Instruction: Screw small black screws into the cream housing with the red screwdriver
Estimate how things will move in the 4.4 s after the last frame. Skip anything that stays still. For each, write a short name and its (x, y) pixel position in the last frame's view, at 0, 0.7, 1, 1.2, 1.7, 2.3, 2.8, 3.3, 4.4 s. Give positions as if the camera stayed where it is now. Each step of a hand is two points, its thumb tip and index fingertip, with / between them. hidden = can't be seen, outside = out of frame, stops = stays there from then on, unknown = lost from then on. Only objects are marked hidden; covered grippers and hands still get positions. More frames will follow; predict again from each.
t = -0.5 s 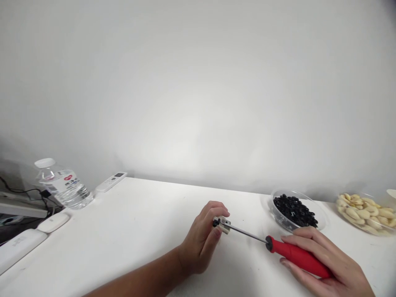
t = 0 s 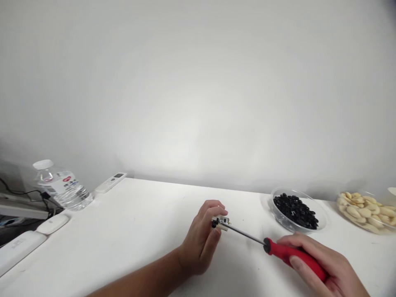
red-handled screwdriver: (278, 250) (281, 251) (282, 248) (282, 248) (280, 249) (279, 244) (274, 237) (277, 245) (272, 236)
left hand: (218, 232)/(228, 217) (216, 235)/(230, 221) (216, 234)/(230, 220) (216, 234)/(230, 221) (215, 230)/(229, 218) (216, 231)/(229, 221) (214, 222)/(227, 217) (219, 222)/(230, 220) (222, 229)/(225, 221)
right hand: (287, 257)/(284, 257) (292, 261)/(290, 254) (293, 258)/(295, 248) (293, 259)/(297, 248) (290, 259)/(297, 251) (291, 255)/(289, 241) (286, 251)/(283, 234) (285, 250)/(282, 249) (281, 253)/(276, 233)

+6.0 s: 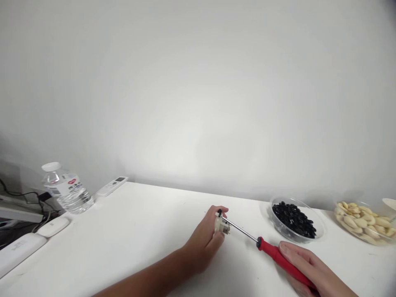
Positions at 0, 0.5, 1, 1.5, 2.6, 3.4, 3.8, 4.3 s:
left hand: (221, 235)/(228, 214) (221, 235)/(227, 219) (222, 235)/(227, 216) (224, 235)/(228, 221) (225, 230)/(228, 216) (220, 239)/(227, 226) (221, 238)/(226, 223) (220, 235)/(222, 208)
right hand: (280, 245)/(276, 255) (279, 263)/(276, 260) (276, 268)/(279, 255) (277, 249)/(279, 269) (282, 243)/(275, 261) (278, 269)/(276, 267) (276, 247)/(288, 278) (278, 247)/(281, 261)

